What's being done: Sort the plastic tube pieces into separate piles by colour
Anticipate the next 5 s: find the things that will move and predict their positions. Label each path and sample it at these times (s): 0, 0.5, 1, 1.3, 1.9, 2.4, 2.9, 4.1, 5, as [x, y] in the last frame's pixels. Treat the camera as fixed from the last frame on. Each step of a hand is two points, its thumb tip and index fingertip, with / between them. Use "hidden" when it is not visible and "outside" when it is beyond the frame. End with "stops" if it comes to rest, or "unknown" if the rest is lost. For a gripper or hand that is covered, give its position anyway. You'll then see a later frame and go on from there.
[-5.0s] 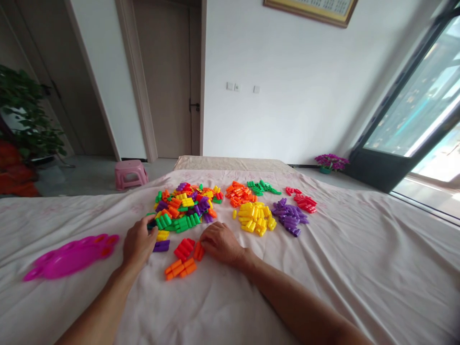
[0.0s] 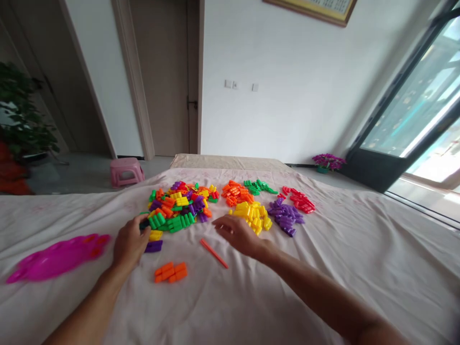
orange tube block: [178, 272] [183, 263] [199, 235] [222, 206] hidden hidden hidden hidden hidden
orange tube block: [164, 273] [170, 263] [187, 232] [181, 228] [186, 229] [219, 206] hidden hidden hidden
left hand: [149, 225]/[148, 216] [148, 222]/[146, 212] [183, 228]/[184, 226] [177, 227]/[178, 225] [182, 230]/[181, 227] [158, 221]/[159, 213] [151, 220]/[149, 214] stops
right hand: [221, 229]/[214, 225] [180, 274]/[182, 258] [195, 243]/[196, 233] [220, 210]/[220, 203] [200, 227]/[195, 221] [224, 208]/[220, 205] [210, 223]/[204, 207] [204, 226]/[196, 213] [283, 196]/[281, 195]

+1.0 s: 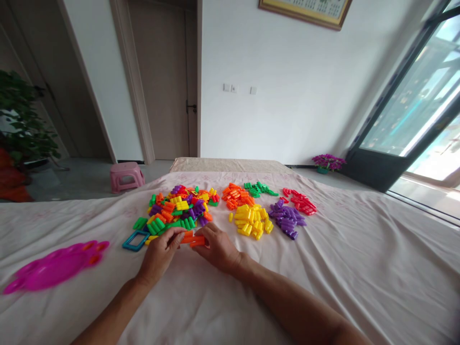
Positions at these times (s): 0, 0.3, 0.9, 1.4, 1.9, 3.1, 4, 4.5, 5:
orange tube block: [198, 241] [222, 210] hidden hidden hidden hidden hidden hidden hidden
orange tube block: [186, 238] [181, 233] [186, 234] [218, 210] hidden hidden hidden hidden hidden
left hand: [182, 233]/[184, 231] [177, 233]/[177, 231] [181, 236]/[181, 232] [157, 227]/[158, 219] [151, 226]/[148, 220] [151, 227]/[149, 219] [152, 229]/[148, 220] [150, 227]/[148, 219] [146, 222]/[143, 216]
right hand: [195, 248]/[196, 238] [220, 214]/[220, 207] [200, 232]/[195, 226] [224, 212]/[220, 209] [210, 227]/[204, 211] [204, 231]/[195, 218] [283, 198]/[280, 197] [240, 194]/[237, 189] [201, 194]/[201, 192]

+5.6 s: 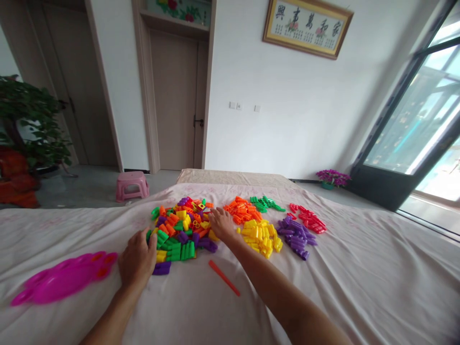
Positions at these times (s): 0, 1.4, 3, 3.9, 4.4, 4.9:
right hand: [209, 218]/[207, 215] [272, 228]/[265, 222] [262, 208]/[260, 208] [220, 244]/[219, 240] unknown

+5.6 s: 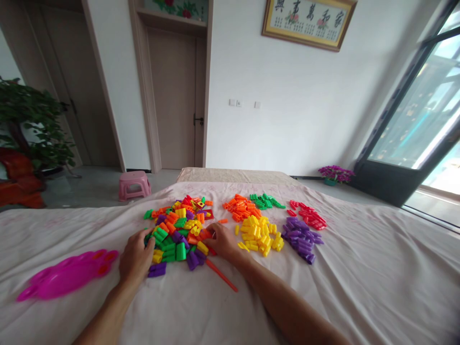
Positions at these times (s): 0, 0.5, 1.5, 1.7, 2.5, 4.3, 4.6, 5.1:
orange tube block: [206, 235] [245, 208] hidden hidden hidden hidden hidden hidden
red tube block: [212, 251] [212, 251] [212, 251] [212, 251] [215, 242] hidden hidden hidden
left hand: [151, 237]/[151, 230] [151, 237]/[151, 230] [151, 237]/[151, 230] [151, 237]/[152, 230] [152, 237]/[152, 229] [152, 236]/[152, 230] [156, 240]/[154, 229] [148, 257]/[149, 240]
right hand: [205, 241]/[207, 234] [244, 209]/[242, 205] [229, 221]/[227, 221] [241, 210]/[238, 200] [215, 254]/[213, 242] [284, 211]/[280, 205] [210, 269]/[209, 259] [216, 259]/[211, 257]

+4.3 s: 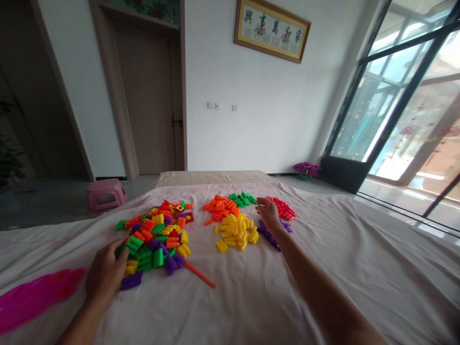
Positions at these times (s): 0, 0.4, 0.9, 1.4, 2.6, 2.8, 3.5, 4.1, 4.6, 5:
purple tube block: [179, 260] [179, 260] [179, 260] [179, 260] [248, 206] [268, 207] hidden hidden hidden hidden
yellow tube block: hidden hidden hidden hidden [185, 251] [185, 251] [186, 252] [187, 258] [232, 220] hidden
left hand: [126, 247]/[126, 240] [130, 250]/[128, 239] [120, 269]/[122, 251] [127, 272]/[132, 263] stops
right hand: [257, 206]/[254, 200] [188, 270]/[188, 260] [194, 259]/[190, 258] [185, 271]/[184, 268] [245, 208]/[246, 203] [265, 208]/[269, 203] [188, 262]/[180, 250] [187, 265]/[181, 255] [227, 221]/[227, 211] [241, 213]/[237, 212]

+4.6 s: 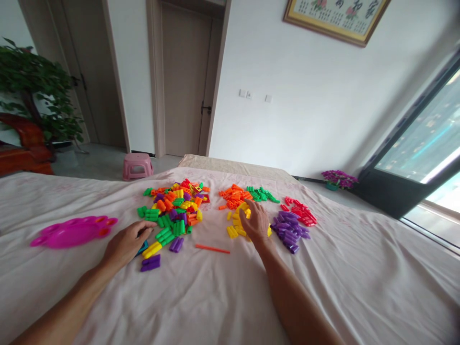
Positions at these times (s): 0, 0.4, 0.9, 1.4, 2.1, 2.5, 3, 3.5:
yellow tube block: [199, 216] [199, 216] [199, 216] [199, 216] [199, 216] [201, 220] [220, 212] hidden
right hand: [242, 210]/[244, 201] [258, 207]/[253, 205] [256, 207]/[253, 215] [249, 206]/[247, 212] [217, 216]/[211, 206] [202, 225]/[198, 219] [219, 213]/[215, 208] [246, 200]/[241, 199]

